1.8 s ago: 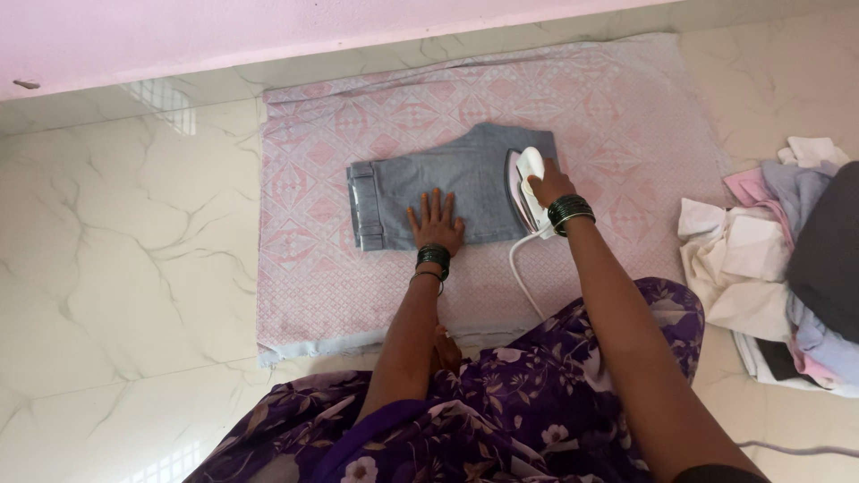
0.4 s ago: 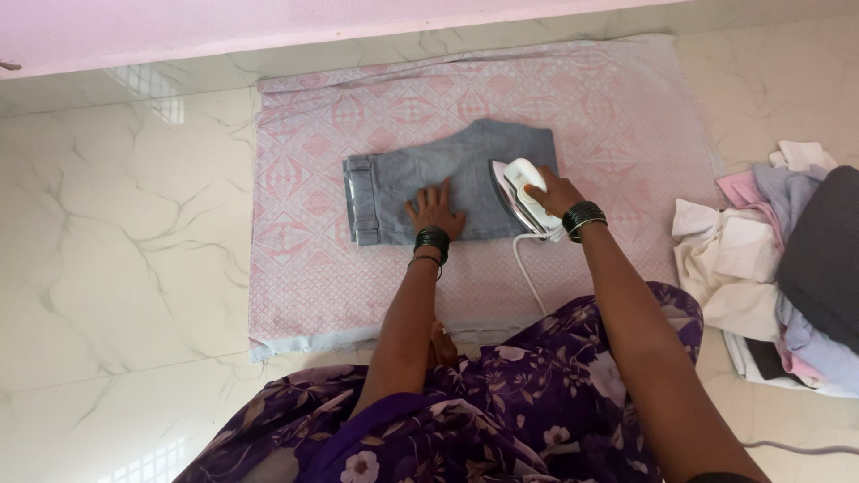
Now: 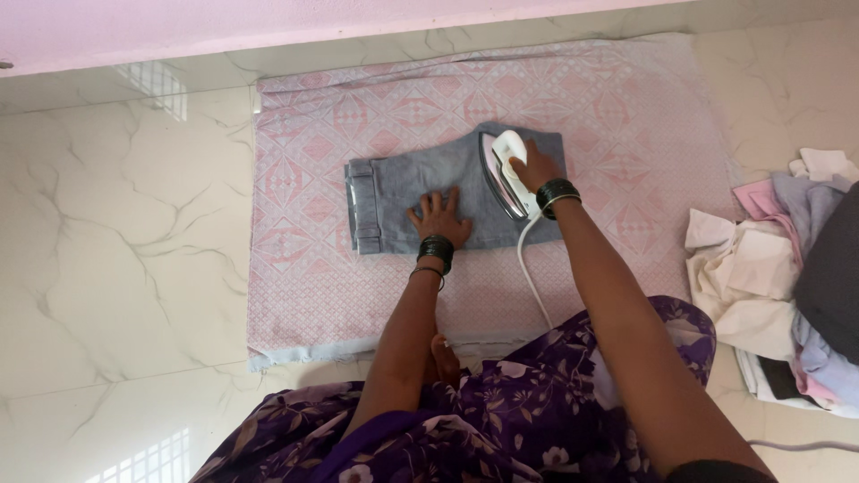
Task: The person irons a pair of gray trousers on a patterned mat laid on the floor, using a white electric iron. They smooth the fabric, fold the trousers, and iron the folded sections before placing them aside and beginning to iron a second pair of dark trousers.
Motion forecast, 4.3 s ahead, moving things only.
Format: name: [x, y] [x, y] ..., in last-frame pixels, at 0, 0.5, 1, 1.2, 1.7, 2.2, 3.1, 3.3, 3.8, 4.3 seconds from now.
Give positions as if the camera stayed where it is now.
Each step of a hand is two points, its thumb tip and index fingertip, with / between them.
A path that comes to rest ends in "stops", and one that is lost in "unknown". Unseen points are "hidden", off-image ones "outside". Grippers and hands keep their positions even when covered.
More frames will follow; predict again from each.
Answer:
white electric iron: [507, 172] [493, 186] [485, 173] [479, 164] [489, 201] [505, 185] [534, 186] [536, 189] [533, 167] [536, 195]
right hand: [511, 160]/[523, 147] [493, 171]/[507, 162] [483, 156]/[500, 148] [479, 150]/[495, 141] [490, 188]/[505, 176] [506, 170]/[525, 162] [535, 172]/[555, 161] [537, 175]/[557, 167] [538, 153]/[560, 141] [540, 183]/[561, 172]

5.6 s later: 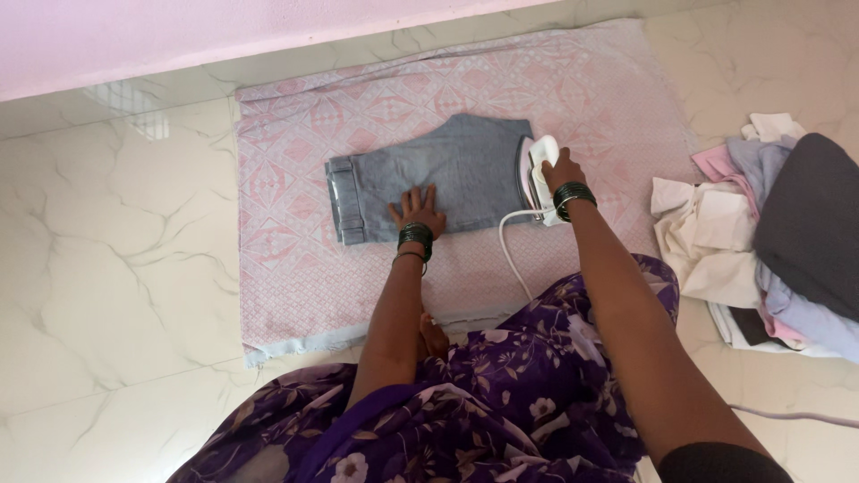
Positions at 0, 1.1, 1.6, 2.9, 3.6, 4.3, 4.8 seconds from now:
white electric iron: [541, 178] [610, 199] [610, 199] [506, 194] [481, 181] [438, 181] [440, 198]
gray trousers: [436, 180] [436, 179] [465, 194] [459, 203] [459, 205] [479, 190] [481, 188]
left hand: [440, 214]/[431, 184] [357, 205]/[328, 214] [379, 222]/[361, 225] [382, 206]/[377, 185] [386, 207]/[374, 172] [382, 201]/[367, 164] [383, 201]/[367, 163]
right hand: [545, 163]/[564, 157] [526, 186]/[540, 187] [562, 197]/[573, 194] [511, 183]/[532, 164] [485, 169]/[498, 152] [439, 172]/[441, 141] [439, 192]/[433, 151]

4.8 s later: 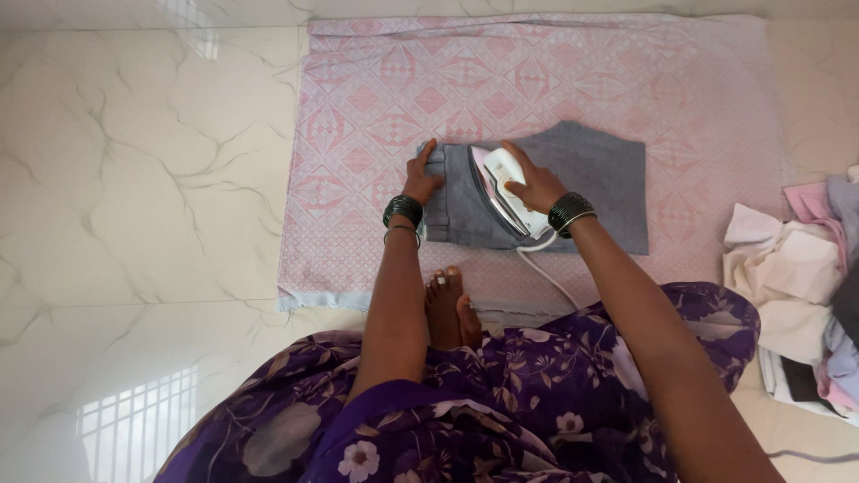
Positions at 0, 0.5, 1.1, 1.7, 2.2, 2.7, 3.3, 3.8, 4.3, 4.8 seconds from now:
white electric iron: [505, 192] [489, 195] [479, 181] [473, 223] [537, 223] [595, 227] [561, 208] [622, 226] [623, 189] [607, 206]
gray trousers: [548, 188] [543, 190] [543, 187] [537, 190] [529, 183] [533, 190] [537, 191] stops
left hand: [442, 182]/[433, 140] [442, 173]/[437, 139] [442, 180]/[438, 139] [442, 175]/[441, 140] [457, 174]/[442, 144] [512, 189]/[503, 161] [514, 203]/[510, 176] [513, 205]/[509, 178] stops
right hand: [507, 186]/[510, 141] [487, 183]/[494, 139] [479, 176]/[485, 131] [476, 219]/[480, 177] [543, 216]/[560, 176] [602, 214]/[624, 192] [572, 198]/[593, 167] [627, 218]/[642, 213] [629, 177]/[644, 176] [615, 213]/[626, 199]

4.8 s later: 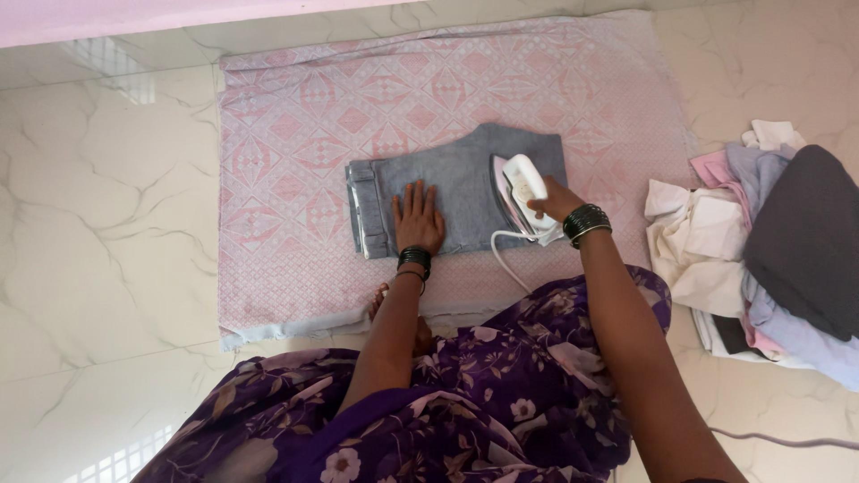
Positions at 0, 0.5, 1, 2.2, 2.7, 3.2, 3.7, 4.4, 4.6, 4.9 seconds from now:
white electric iron: [523, 197] [495, 178] [481, 191] [506, 210] [511, 194] [497, 172] [483, 172] [547, 169] [557, 183] [555, 197]
right hand: [530, 203]/[539, 189] [502, 182]/[512, 143] [491, 194]/[497, 152] [508, 206]/[524, 203] [511, 187]/[530, 188] [500, 167]/[517, 163] [487, 164]/[505, 159] [549, 161]/[569, 163] [561, 182]/[572, 181] [568, 195]/[579, 193]

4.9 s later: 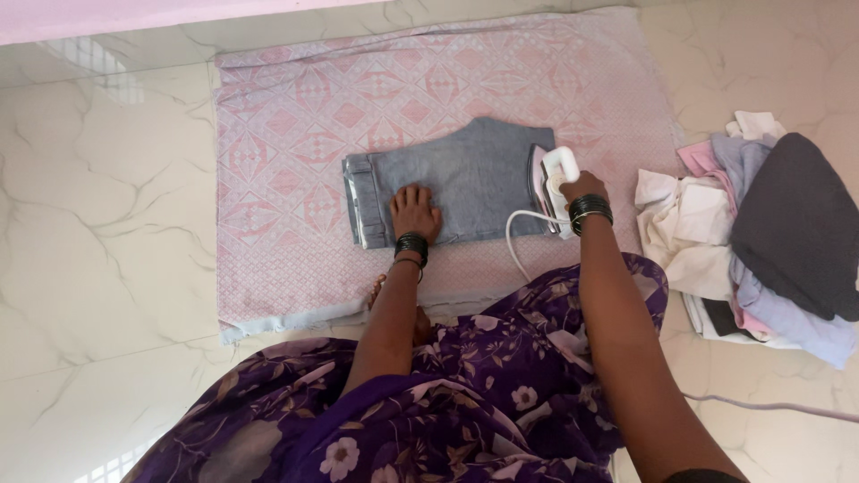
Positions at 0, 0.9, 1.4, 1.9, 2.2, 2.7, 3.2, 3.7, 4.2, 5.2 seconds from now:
white electric iron: [553, 189] [601, 184] [601, 184] [601, 184] [601, 184] [601, 184] [601, 184] [601, 184] [601, 184] [591, 183]
gray trousers: [456, 184] [449, 188] [451, 182] [407, 133] [303, 68] [151, 199] [157, 232] stops
dark trousers: [797, 223] [797, 223] [797, 223] [797, 223] [797, 223] [797, 223] [797, 223] outside outside [401, 167]
left hand: [434, 209]/[428, 194] [366, 188]/[325, 188] [372, 192]/[352, 184] [350, 91]/[321, 81] outside [125, 273]/[84, 291] [72, 293]/[26, 316] [357, 275]/[366, 245] [366, 309]/[369, 284] [373, 179]/[354, 155]
right hand: [566, 186]/[577, 185] [535, 181]/[555, 174] [529, 182]/[543, 161] [521, 163]/[541, 133] [517, 153]/[520, 142] [494, 166]/[494, 160] [544, 166]/[545, 158] [733, 234]/[777, 231] [819, 220]/[835, 215] [578, 161]/[604, 139]

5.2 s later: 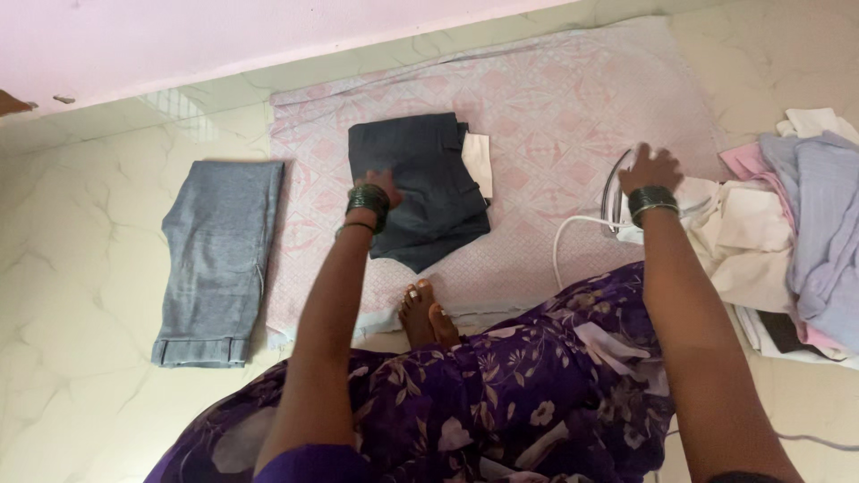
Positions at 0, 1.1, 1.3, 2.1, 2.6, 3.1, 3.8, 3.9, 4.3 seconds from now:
white electric iron: [628, 195] [651, 194] stops
dark trousers: [419, 185] [423, 184] [417, 178] [478, 152] [500, 178] [510, 174] [457, 187] [460, 190] [491, 182]
left hand: [404, 200]/[388, 178] [425, 148]/[411, 140] [389, 140]/[378, 133] [338, 163]/[329, 158] [414, 196]/[375, 193] [427, 212]/[422, 185] [350, 211]/[337, 210] stops
right hand: [613, 173]/[642, 149] [545, 188]/[549, 182] [479, 201]/[490, 183] [604, 155]/[609, 144] [565, 167]/[592, 152] [571, 174]/[609, 159] [531, 181]/[542, 172] [544, 169]/[555, 161] [709, 142]/[751, 133]

